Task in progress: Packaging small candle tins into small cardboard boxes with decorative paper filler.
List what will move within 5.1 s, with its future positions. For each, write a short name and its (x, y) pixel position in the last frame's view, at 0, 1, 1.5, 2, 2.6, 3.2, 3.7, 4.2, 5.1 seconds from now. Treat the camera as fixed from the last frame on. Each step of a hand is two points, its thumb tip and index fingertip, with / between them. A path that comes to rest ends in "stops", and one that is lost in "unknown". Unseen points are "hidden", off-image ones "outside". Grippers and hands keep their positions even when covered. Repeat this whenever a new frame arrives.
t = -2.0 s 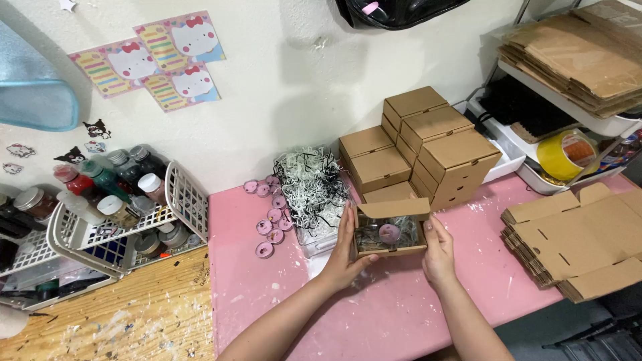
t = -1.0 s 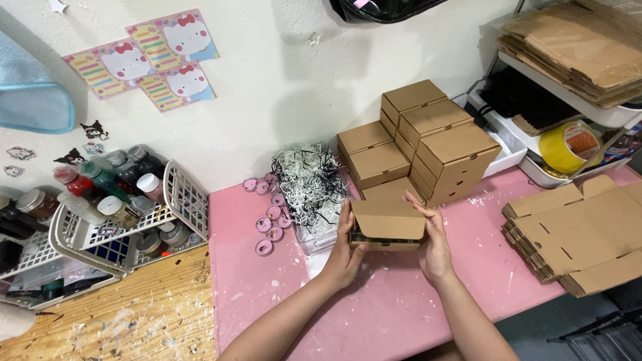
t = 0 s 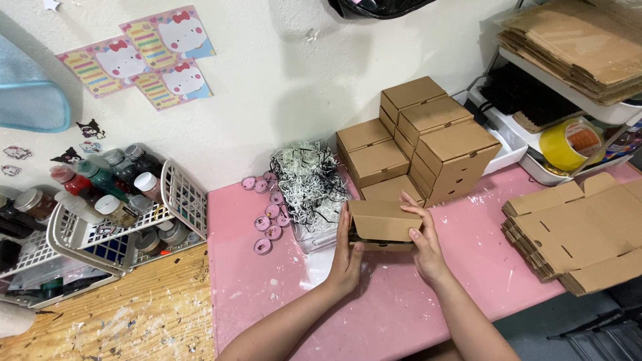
small cardboard box with candle tin: (384, 225) (375, 225) (374, 223) (371, 221) (397, 204) (397, 189) stops
foldable cardboard box blank: (587, 229) (587, 229) (587, 229) (587, 229) (587, 229) (587, 229) (587, 229) (610, 232) (555, 224)
left hand: (361, 244)/(346, 211) (354, 233)/(343, 209) (350, 232)/(344, 224) (350, 232)/(343, 224) (382, 252)/(376, 219) (384, 235)/(386, 207) (389, 230)/(383, 207) (462, 268)/(462, 254) (487, 218)/(523, 232)
right hand: (410, 230)/(403, 208) (397, 236)/(389, 222) (382, 258)/(382, 229) (382, 252)/(383, 230) (412, 230)/(417, 213) (415, 215)/(414, 194) (419, 221)/(419, 208) (524, 233)/(526, 228) (526, 245)/(523, 243)

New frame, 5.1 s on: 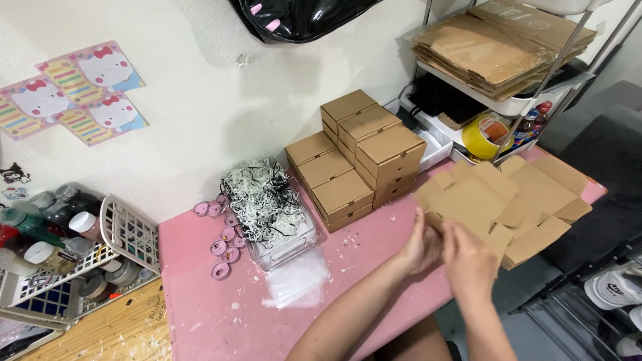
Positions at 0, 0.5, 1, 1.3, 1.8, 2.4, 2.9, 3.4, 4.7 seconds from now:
foldable cardboard box blank: (469, 206) (405, 222) (341, 227) (344, 233) (339, 241) (313, 241) (320, 246) (326, 247) (322, 227)
left hand: (416, 209)/(451, 217) (356, 242)/(370, 239) (322, 272)/(331, 264) (315, 272)/(324, 265) (270, 303)/(289, 236) (287, 268)/(271, 253) (288, 274)/(282, 243) (308, 322)/(288, 237) (319, 267)/(282, 233)
right hand: (447, 228)/(446, 226) (411, 260)/(415, 244) (379, 222)/(375, 212) (388, 227)/(382, 210) (378, 224)/(373, 218) (385, 244)/(367, 190) (361, 272)/(370, 212) (347, 267)/(361, 213) (349, 253)/(361, 218)

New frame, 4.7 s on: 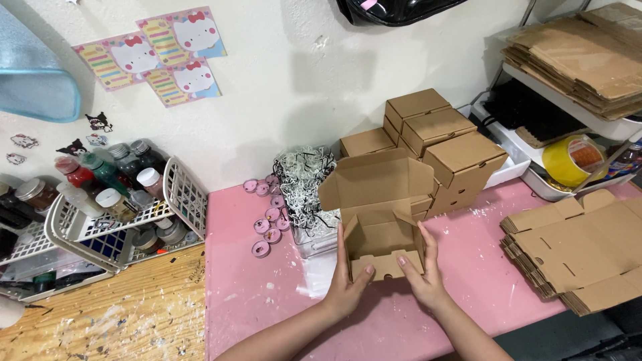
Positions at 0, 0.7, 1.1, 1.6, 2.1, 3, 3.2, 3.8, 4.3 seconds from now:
foldable cardboard box blank: (380, 227) (395, 248) (411, 268) (380, 234) (400, 252) (414, 259) (419, 259) (417, 271) (423, 275)
small clear plastic bag: (319, 276) (319, 276) (319, 276) (319, 276) (319, 276) (319, 276) (319, 276) (319, 276) (327, 290)
left hand: (372, 266)/(339, 224) (364, 271)/(351, 238) (377, 272)/(366, 253) (378, 278)/(334, 222) (390, 304)/(374, 240) (399, 293)/(374, 245) (396, 301)/(373, 246) (357, 288)/(345, 272) (344, 282)/(343, 277)
right hand: (402, 259)/(421, 226) (403, 262)/(410, 238) (390, 262)/(402, 224) (390, 276)/(416, 218) (408, 305)/(429, 242) (442, 240)/(448, 227) (441, 235)/(453, 214) (401, 333)/(392, 289) (367, 293)/(360, 275)

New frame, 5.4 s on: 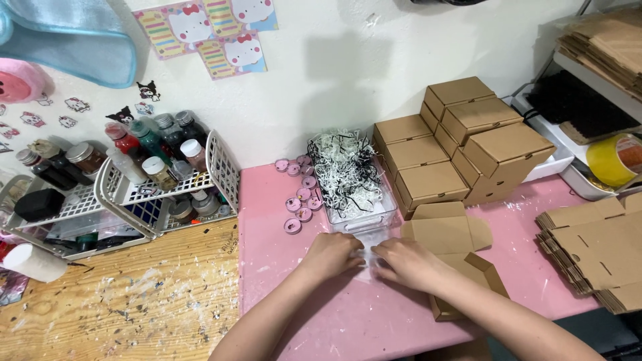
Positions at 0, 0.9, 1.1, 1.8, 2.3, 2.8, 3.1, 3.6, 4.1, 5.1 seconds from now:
foldable cardboard box blank: (453, 261) (453, 271) (449, 267) (431, 242) (435, 246) (437, 248) (427, 244) (426, 248) (434, 255) (431, 263)
small clear plastic bag: (368, 253) (353, 255) stops
left hand: (362, 262)/(359, 249) (429, 326)/(422, 302) (425, 312)/(420, 297) (410, 275)/(404, 256) (413, 292)/(422, 256) (405, 282)/(419, 262) (399, 272)/(401, 253) (404, 279)/(406, 247) (410, 295)/(417, 253) (348, 195)/(337, 147)
right hand: (376, 270)/(376, 251) (464, 235)/(475, 220) (469, 233)/(472, 230) (447, 218)/(452, 199) (435, 214)/(444, 194) (444, 209)/(450, 199) (426, 213)/(427, 201) (427, 217)/(436, 198) (435, 216)/(439, 199) (354, 181)/(345, 165)

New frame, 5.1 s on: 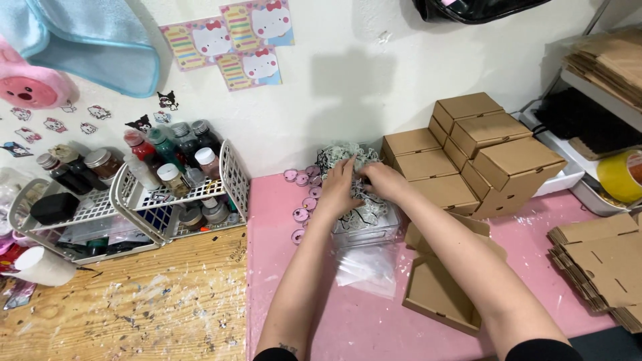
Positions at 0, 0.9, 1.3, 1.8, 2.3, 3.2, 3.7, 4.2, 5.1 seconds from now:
bunch of shredded paper filler: hidden (391, 138) (440, 146) (515, 259) (463, 285) (451, 289) (449, 282) (450, 294) (450, 294)
left hand: (361, 204)/(352, 156) (338, 186)/(341, 186) (372, 202)/(358, 165) (449, 277)/(449, 213) (426, 289)/(432, 280) (421, 285)/(426, 282) (372, 221)/(369, 219) (380, 222)/(379, 212) (359, 217)/(360, 209)
right hand: (367, 191)/(358, 175) (419, 127)/(416, 120) (477, 134)/(468, 124) (511, 263)/(494, 247) (467, 299)/(454, 282) (451, 308)/(451, 299) (449, 324)/(445, 302) (484, 188)/(573, 148) (407, 221)/(409, 212)

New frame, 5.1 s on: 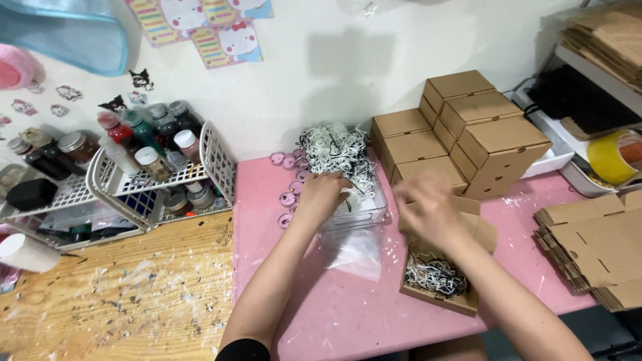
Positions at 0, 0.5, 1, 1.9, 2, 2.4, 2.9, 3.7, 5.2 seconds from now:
small clear plastic bag: (354, 253) (357, 252) (356, 253) (381, 253) (382, 253) (371, 247) (368, 254) (363, 290) (397, 288)
small pink candle tin: (285, 221) (285, 221) (285, 221) (285, 221) (285, 221) (285, 221) (285, 221) (285, 221) (396, 245)
left hand: (348, 198)/(349, 190) (358, 236)/(355, 233) (353, 235)/(353, 231) (369, 234)/(367, 232) (368, 229)/(367, 224) (370, 232)/(368, 226) (379, 243)/(384, 222) (381, 260)/(381, 250) (387, 268)/(389, 261)
right hand: (396, 202)/(398, 193) (374, 252)/(374, 249) (375, 250)/(368, 237) (395, 228)/(391, 208) (395, 226)/(394, 206) (392, 240)/(392, 216) (388, 247)/(385, 234) (296, 230)/(280, 202) (408, 256)/(391, 231)

